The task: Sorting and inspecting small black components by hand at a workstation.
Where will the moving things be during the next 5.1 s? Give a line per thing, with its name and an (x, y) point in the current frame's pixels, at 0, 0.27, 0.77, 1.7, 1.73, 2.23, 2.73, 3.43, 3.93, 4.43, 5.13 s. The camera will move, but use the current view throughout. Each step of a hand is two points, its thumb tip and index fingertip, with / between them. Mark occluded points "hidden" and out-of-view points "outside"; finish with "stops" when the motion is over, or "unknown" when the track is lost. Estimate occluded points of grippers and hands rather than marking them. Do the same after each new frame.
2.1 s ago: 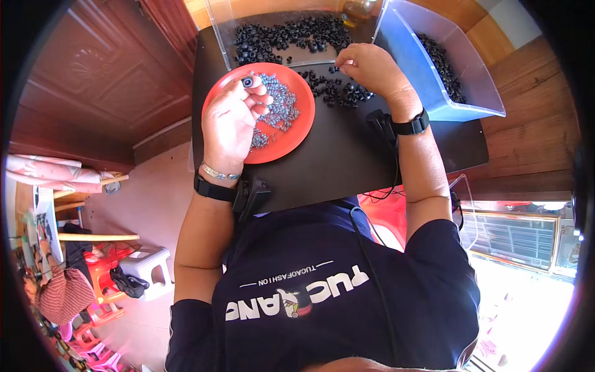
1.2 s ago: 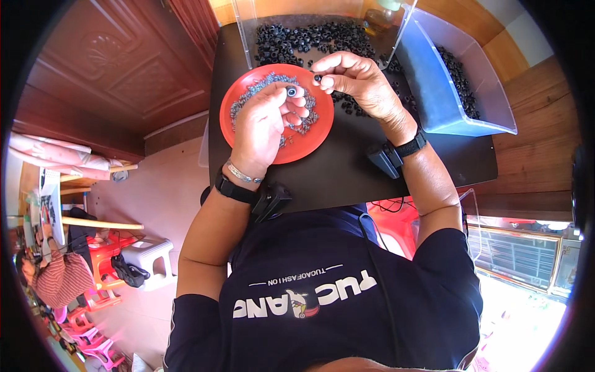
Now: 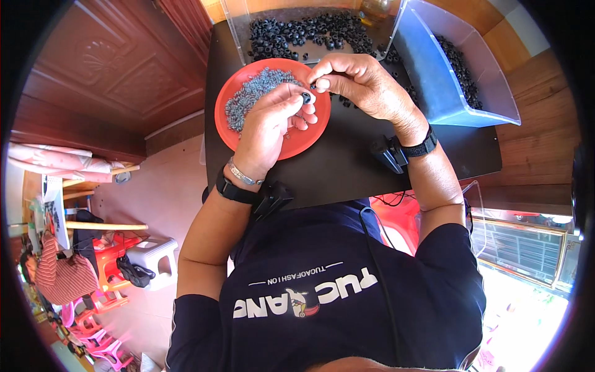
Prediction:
black plastic socket piece: (305, 98) (310, 102) (304, 97) (295, 91) (295, 91) (295, 91) (296, 85) hidden hidden hidden hidden
small black plastic cap: (313, 86) (310, 95) (303, 91) (293, 88) (293, 88) (294, 88) (302, 84) hidden hidden hidden hidden
black plastic socket piece: hidden hidden hidden hidden hidden hidden hidden hidden (351, 59) (302, 89) (259, 73)
left hand: (295, 94)/(310, 96) (298, 97)/(313, 101) (290, 92)/(308, 96) (283, 88)/(296, 84) (283, 88)/(296, 84) (283, 88)/(297, 84) (275, 86)/(299, 84) (265, 83)/(287, 88) (270, 85)/(290, 89) (287, 91)/(303, 89) (246, 77)/(261, 73)
right hand: (319, 82)/(311, 82) (317, 93)/(309, 90) (310, 90)/(301, 84) (295, 102)/(290, 81) (296, 102)/(290, 81) (299, 98)/(290, 80) (304, 87)/(301, 72) (380, 50)/(379, 43) (356, 67)/(353, 57) (307, 100)/(299, 84) (307, 100)/(301, 93)

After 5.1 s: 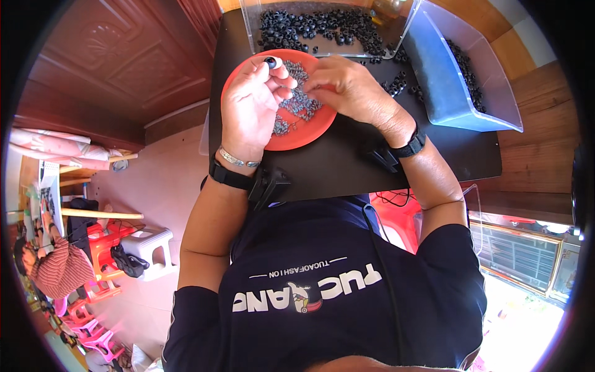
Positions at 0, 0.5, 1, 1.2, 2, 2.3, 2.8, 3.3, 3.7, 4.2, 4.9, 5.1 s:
black plastic socket piece: (271, 62) (256, 61) (259, 61) (266, 64) (287, 76) (272, 67) (268, 66) (271, 66) (293, 80) (292, 77) (288, 72) (283, 69)
tiny gray metal insert: hidden hidden hidden hidden hidden hidden hidden (295, 82) (301, 79) (301, 79) (301, 78) (306, 71)
left hand: (257, 65)/(272, 62) (244, 65)/(259, 62) (247, 63)/(261, 62) (254, 65)/(267, 65) (276, 75)/(284, 74) (261, 68)/(272, 68) (257, 67)/(270, 67) (259, 67)/(272, 68) (279, 75)/(289, 77) (281, 75)/(291, 77) (275, 71)/(286, 74) (273, 70)/(285, 70)
right hand: (316, 93)/(311, 86) (311, 100)/(308, 95) (307, 103)/(301, 98) (309, 85)/(300, 81) (305, 80)/(302, 74) (311, 79)/(308, 74) (308, 110)/(304, 105) (309, 89)/(298, 84) (309, 83)/(301, 76) (309, 83)/(304, 69) (309, 83)/(305, 74) (315, 73)/(308, 69)

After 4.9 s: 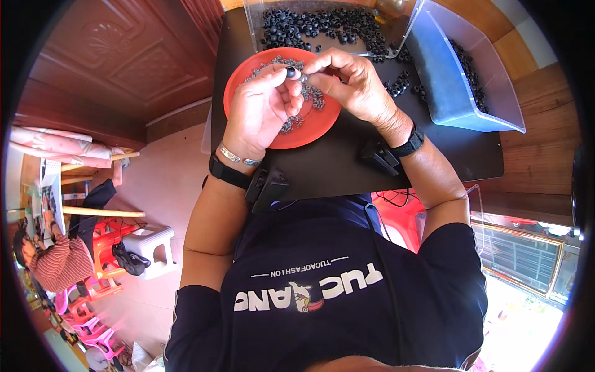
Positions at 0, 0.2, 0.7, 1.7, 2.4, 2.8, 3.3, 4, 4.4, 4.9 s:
black plastic socket piece: (290, 72) (285, 69) (306, 84) (293, 73) (292, 74) (299, 76) (303, 81) (298, 75) (306, 81) (305, 82)
left hand: (277, 70)/(289, 74) (275, 69)/(287, 69) (299, 81)/(309, 85) (280, 69)/(295, 76) (281, 72)/(292, 74) (292, 76)/(300, 80) (299, 81)/(307, 84) (288, 75)/(297, 77) (292, 78)/(302, 80) (289, 78)/(306, 80)
right hand: (312, 82)/(307, 73) (318, 72)/(311, 68) (312, 83)/(307, 81) (318, 86)/(312, 77) (321, 71)/(314, 78) (322, 72)/(312, 82) (319, 82)/(313, 91) (310, 83)/(311, 73) (308, 90)/(312, 73) (309, 93)/(309, 76)

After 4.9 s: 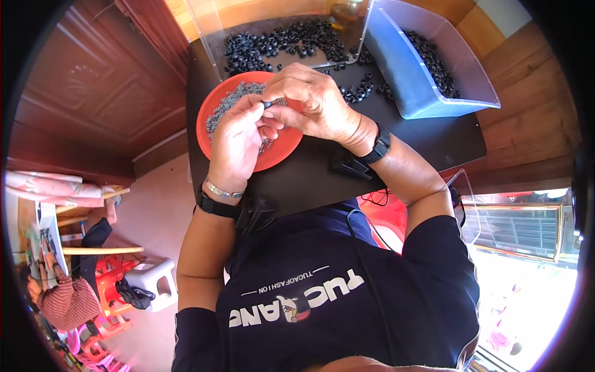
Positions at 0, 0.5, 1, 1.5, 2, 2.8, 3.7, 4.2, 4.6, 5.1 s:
black plastic socket piece: (267, 104) (264, 103) (249, 96) (253, 97) (268, 103) (265, 101) (271, 103) (271, 107) (273, 107) (268, 106)
small black plastic cap: hidden hidden hidden (316, 65) (282, 88) (276, 93) (277, 88) (278, 95) (275, 98) (269, 100)
left hand: (252, 102)/(269, 101) (246, 100)/(267, 96) (235, 98)/(254, 92) (241, 98)/(257, 96) (256, 102)/(272, 102) (254, 101)/(268, 103) (257, 103)/(274, 103) (260, 103)/(278, 107) (260, 102)/(277, 109) (257, 101)/(271, 107)
right hand: (272, 113)/(269, 97) (272, 111)/(262, 93) (336, 62)/(332, 61) (319, 69)/(315, 64) (289, 88)/(278, 79) (282, 94)/(270, 87) (283, 90)/(272, 83) (287, 94)/(274, 91) (282, 97)/(271, 92) (278, 106)/(268, 94)

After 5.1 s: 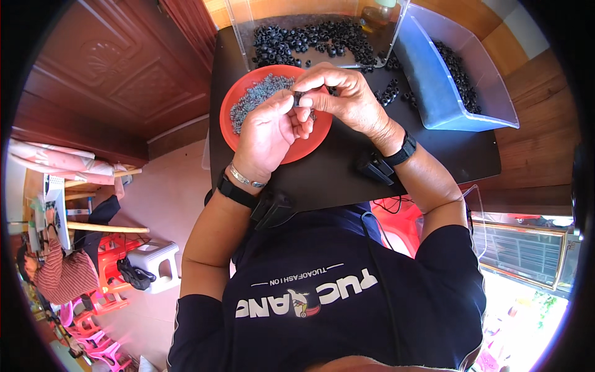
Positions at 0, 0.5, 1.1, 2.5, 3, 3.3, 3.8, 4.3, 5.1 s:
black plastic socket piece: (297, 100) (296, 99) (296, 99) (450, 21) hidden hidden hidden hidden hidden
small black plastic cap: (297, 95) (296, 95) (296, 96) (450, 19) hidden hidden hidden hidden hidden
pile of loose black plastic parts: (387, 93) (387, 93) (387, 93) (387, 93) (387, 93) (387, 93) (364, 100) (368, 100) (370, 102)
left hand: (286, 95)/(299, 102) (283, 93)/(295, 91) (281, 93)/(300, 91) (276, 90)/(291, 96) (277, 90)/(290, 97) (281, 91)/(294, 99) (294, 97)/(309, 105) (301, 99)/(314, 108) unknown
right hand: (306, 102)/(298, 89) (299, 111)/(297, 88) (299, 109)/(300, 88) (440, 27)/(441, 12) (393, 43)/(390, 39) (392, 65)/(391, 66) (384, 59)/(385, 45) (383, 72)/(383, 65) (379, 84)/(395, 64)

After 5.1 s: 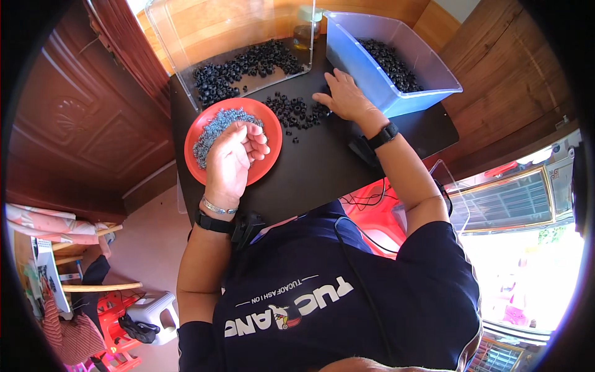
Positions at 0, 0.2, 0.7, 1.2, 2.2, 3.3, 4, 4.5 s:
right hand: (316, 93)/(327, 71) (313, 96)/(328, 77) (315, 105)/(326, 78) (308, 110)/(308, 85) (347, 76)/(350, 65) (354, 121)/(347, 111) (332, 107)/(319, 103) (323, 101)/(313, 100)

